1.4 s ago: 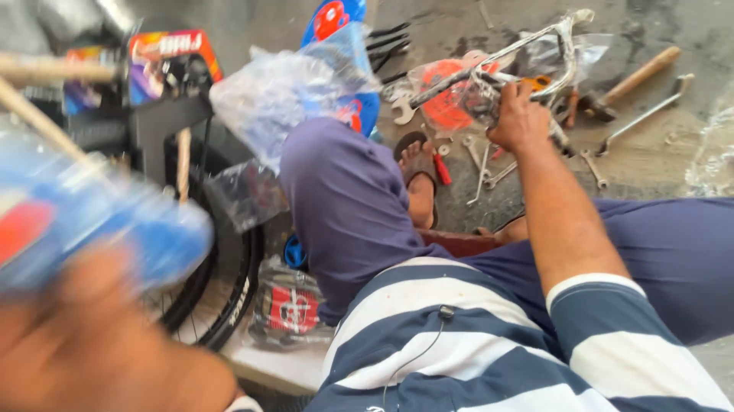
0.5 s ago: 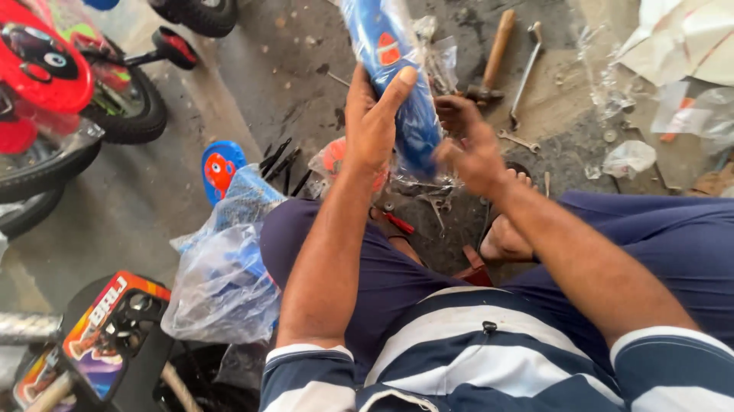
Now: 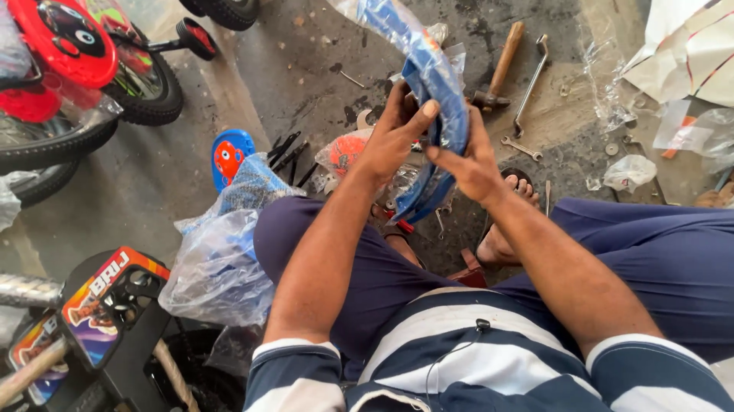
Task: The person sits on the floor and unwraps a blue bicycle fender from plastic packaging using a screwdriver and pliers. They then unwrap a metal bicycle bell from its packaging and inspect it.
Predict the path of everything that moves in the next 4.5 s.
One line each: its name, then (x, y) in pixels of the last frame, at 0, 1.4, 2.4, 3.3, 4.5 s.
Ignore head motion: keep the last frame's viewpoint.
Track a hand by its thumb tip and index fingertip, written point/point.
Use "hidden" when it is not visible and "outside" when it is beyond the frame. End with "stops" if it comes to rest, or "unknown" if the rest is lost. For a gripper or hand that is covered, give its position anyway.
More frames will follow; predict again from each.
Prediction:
blue bicycle fender: (436, 80) (552, 70) (363, 96) (592, 117) (339, 101)
blue fender in plastic wrap: (429, 183) (500, 102) stops
clear plastic sleeve: (422, 57) (553, 61) (413, 137) (369, 152) hidden
left hand: (425, 98)/(419, 76) (359, 85)/(356, 80) (398, 111)/(403, 84) (387, 169)/(378, 140) (318, 99)/(335, 86)
right hand: (433, 146)/(449, 98) (531, 118)/(563, 89) (410, 173)/(430, 129) (619, 76)/(595, 58) (412, 214)/(403, 210)

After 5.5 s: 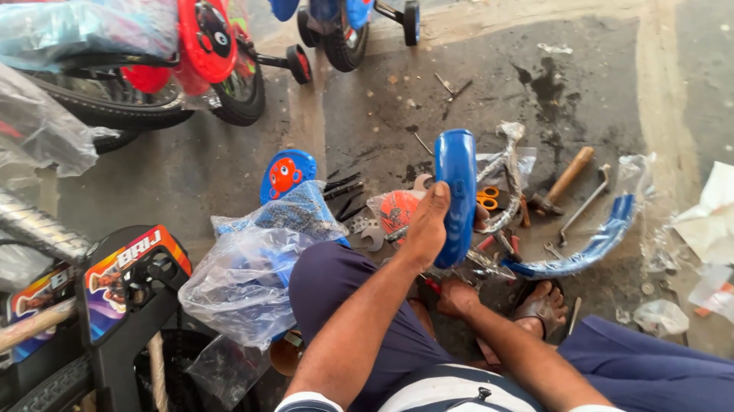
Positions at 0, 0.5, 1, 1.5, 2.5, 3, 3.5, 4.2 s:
blue bicycle fender: (456, 192) (506, 208) (549, 254) (535, 257) (530, 248) (509, 248) (477, 267) (467, 277)
red-handled screwdriver: (431, 284) (648, 247) (681, 216) (640, 213) (619, 241) (564, 261) (565, 243) (588, 232)
left hand: (440, 188)/(471, 196) (484, 200)/(503, 215) (543, 278)/(547, 253) (537, 273)/(539, 247) (528, 296)/(536, 276) (512, 289)/(519, 269) (464, 290)/(463, 269) (448, 190)/(451, 191)
right hand: (439, 300)/(443, 291) (689, 212)/(659, 227) outside outside/(694, 158) (710, 208)/(672, 205) (531, 250)/(534, 250) (536, 233)/(537, 231) (586, 216)/(589, 211)

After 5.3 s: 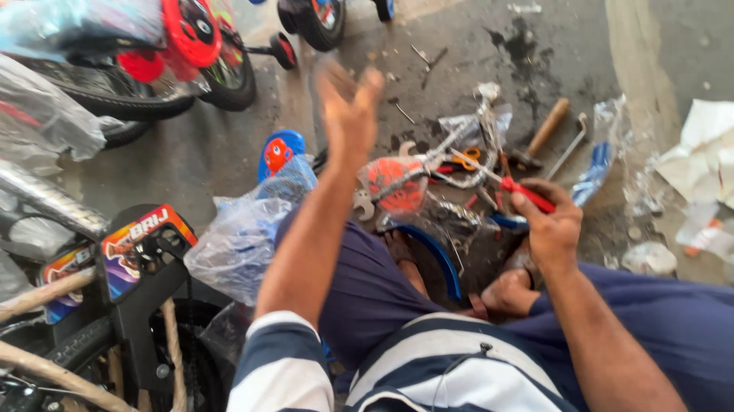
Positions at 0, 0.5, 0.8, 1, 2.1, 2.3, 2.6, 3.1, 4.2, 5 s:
blue bicycle fender: (436, 250) (436, 250) (436, 250) (436, 250) (436, 250) (436, 250) (473, 269) (472, 260) (444, 189) (489, 224)
red-handled screwdriver: (514, 189) (488, 183) (483, 183) (483, 187) (535, 154) (565, 157) (614, 176) (643, 184) (486, 241) (621, 220)
blue child's bicycle with training wheels: (315, 16) outside outside outside hidden hidden hidden hidden (288, 6) (288, 6)
left hand: (375, 81)/(343, 70) outside unknown
right hand: (515, 195)/(522, 183) (491, 206)/(497, 193) (487, 211)/(493, 201) (486, 214)/(493, 203) (546, 186)/(546, 180) (555, 190)/(565, 170) (571, 183)/(579, 177) (578, 177)/(582, 178) (454, 252)/(476, 215) (685, 183)/(694, 180)

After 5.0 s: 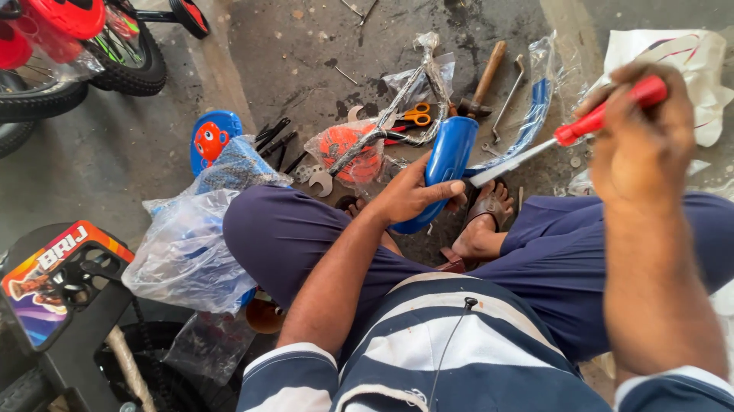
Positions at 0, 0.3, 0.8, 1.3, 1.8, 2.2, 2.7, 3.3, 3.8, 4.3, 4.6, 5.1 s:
blue bicycle fender: (443, 172) (452, 176) (452, 171) (436, 160) (375, 124) (376, 113) (370, 111) (383, 125) (371, 140) (382, 147) (383, 143) (400, 165)
red-handled screwdriver: (573, 132) (536, 108) (503, 123) (550, 122) (443, 188) (426, 206) stops
red-handled pliers: (449, 152) (449, 152) (449, 152) (449, 152) (449, 152) (449, 152) (462, 149) (489, 109) (456, 204) (454, 214) (453, 211) (472, 153)
left hand: (460, 185)/(459, 161) (466, 196)/(468, 166) (468, 197)/(465, 165) (453, 180)/(441, 147) (400, 133)/(391, 131) (408, 142)/(398, 143) (409, 143)/(393, 133) (407, 147)/(393, 110) (406, 149)/(419, 125) (411, 157)/(423, 130) (413, 161)/(423, 130) (385, 126)/(426, 140)
right hand: (612, 93)/(619, 89) (613, 36)/(585, 53) (564, 52)/(536, 71) (572, 97)/(547, 95) (429, 173)/(438, 173) (453, 153)/(465, 154) (458, 147)/(466, 150) (488, 144)/(477, 132) (468, 227)/(456, 215) (458, 232)/(456, 245) (457, 232)/(456, 242) (479, 185)/(484, 151)

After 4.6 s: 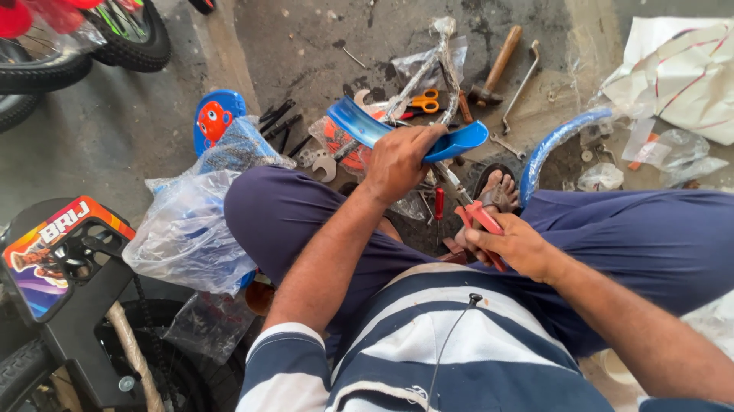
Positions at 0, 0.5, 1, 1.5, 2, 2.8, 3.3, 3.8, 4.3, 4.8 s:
blue bicycle fender: (404, 137) (420, 160) (422, 160) (422, 160) (423, 162) (400, 147) (450, 108) (564, 79) (533, 55) (561, 34)
clear plastic sleeve: (407, 206) (407, 206) (407, 206) (407, 206) (407, 206) (407, 206) (407, 206) (407, 206) (379, 201) (488, 87)
red-handled pliers: (470, 211) (497, 153) (485, 155) (485, 154) (485, 153) (490, 147) (478, 162) stops
left hand: (430, 157)/(444, 126) (406, 120)/(446, 136) (412, 115)/(453, 132) (414, 113)/(452, 132) (417, 114)/(453, 136) (379, 100)/(419, 114) (385, 84)/(424, 91) (367, 151)/(349, 140) (369, 147)/(361, 144) (384, 71)/(369, 15)
right hand: (470, 231)/(468, 241) (497, 185)/(505, 151) (488, 172)/(508, 161) (499, 174)/(518, 167) (487, 179)/(500, 159) (472, 157)/(486, 155) (471, 172)/(498, 114) (535, 135)/(569, 94) (517, 135)/(553, 91) (544, 134)/(540, 96)

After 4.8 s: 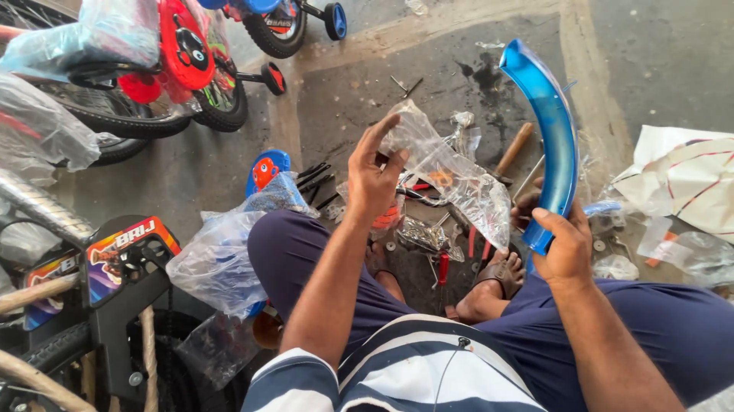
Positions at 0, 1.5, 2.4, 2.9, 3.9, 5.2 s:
blue bicycle fender: (555, 137) (530, 133) (497, 143) (476, 165) (487, 261) (489, 232)
clear plastic sleeve: (447, 169) (434, 210) (462, 232) (450, 220) (421, 216) (418, 203)
left hand: (406, 152)/(397, 113) (467, 235)/(456, 210) (458, 224)/(453, 207) (437, 215)/(450, 203) (425, 200)/(424, 194) (429, 216)/(430, 208)
right hand: (542, 216)/(541, 184) (491, 210)/(504, 197) (475, 221)/(492, 205) (481, 234)/(507, 209) (560, 292)/(546, 252) (515, 277)/(531, 228)

